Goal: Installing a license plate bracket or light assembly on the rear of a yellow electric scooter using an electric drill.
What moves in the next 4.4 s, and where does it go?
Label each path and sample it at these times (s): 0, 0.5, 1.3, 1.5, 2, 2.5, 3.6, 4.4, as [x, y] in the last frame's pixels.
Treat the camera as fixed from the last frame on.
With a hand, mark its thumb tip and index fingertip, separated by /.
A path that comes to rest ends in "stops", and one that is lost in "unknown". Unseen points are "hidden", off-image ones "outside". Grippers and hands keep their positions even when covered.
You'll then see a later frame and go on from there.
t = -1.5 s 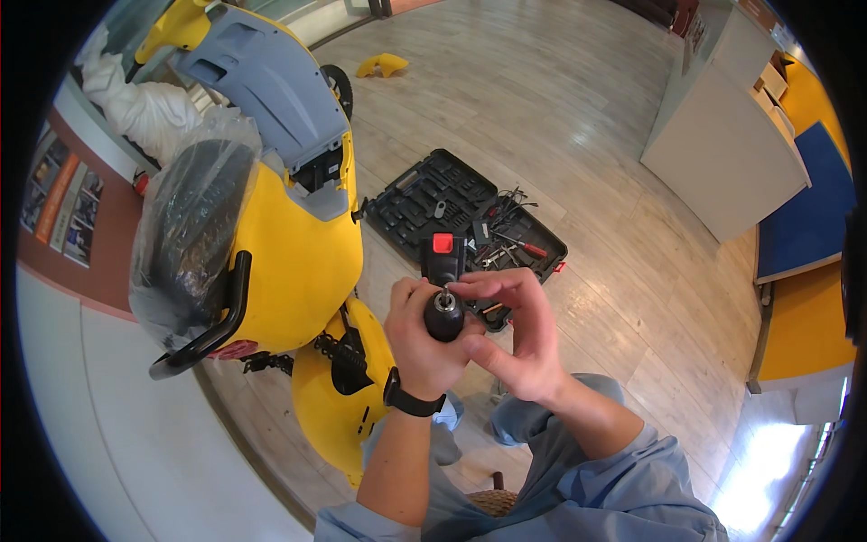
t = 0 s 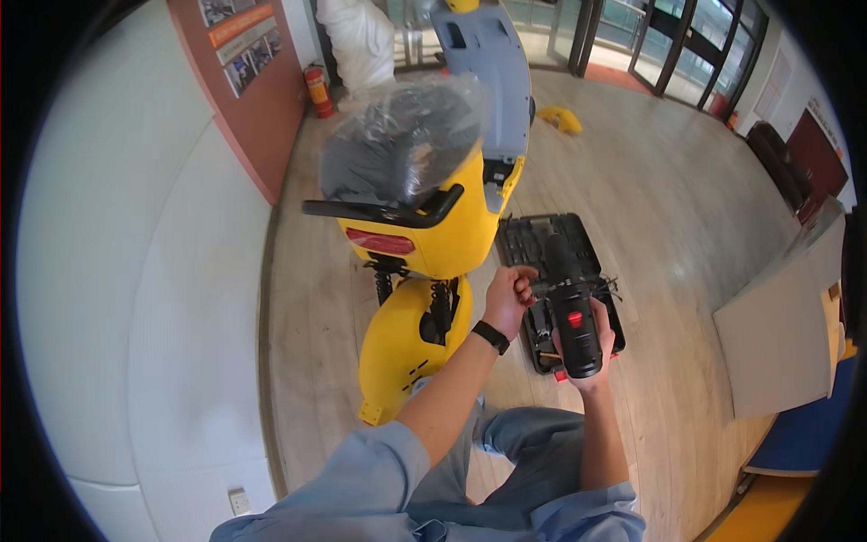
black and red cordless drill: [572, 314] [559, 324] [516, 307] [517, 310] [528, 316] [509, 326] [484, 340] [480, 343]
left hand: [514, 271]/[530, 273] [462, 278]/[475, 274] [445, 280]/[448, 282] [437, 282]/[440, 283] [437, 280]/[438, 284] [433, 282]/[438, 283] [436, 280]/[439, 278] [439, 277]/[445, 276]
right hand: [557, 329]/[581, 297] [540, 321]/[538, 327] [493, 331]/[500, 323] [493, 336]/[504, 323] [503, 341]/[513, 329] [494, 349]/[508, 326] [485, 362]/[492, 337] [481, 363]/[489, 339]

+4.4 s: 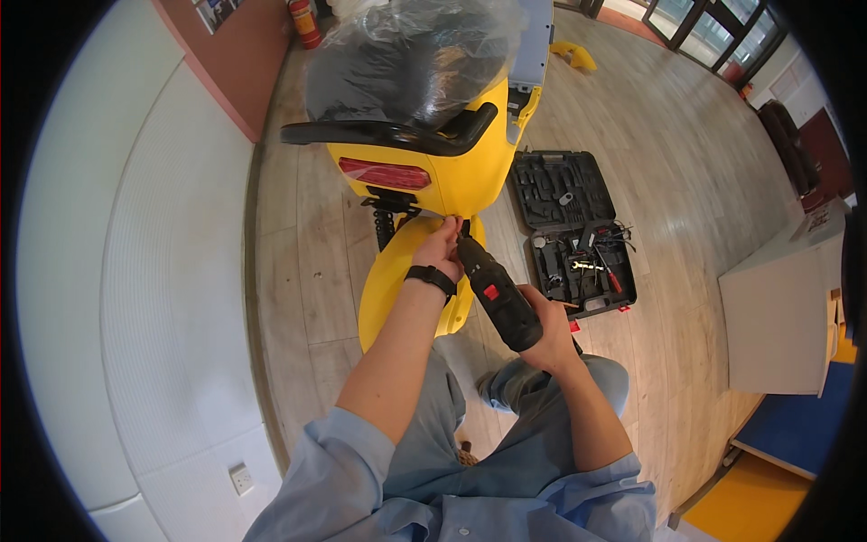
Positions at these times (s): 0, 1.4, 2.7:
right hand: [504, 324]/[511, 294] [496, 316]/[511, 281] [509, 307]/[510, 280]

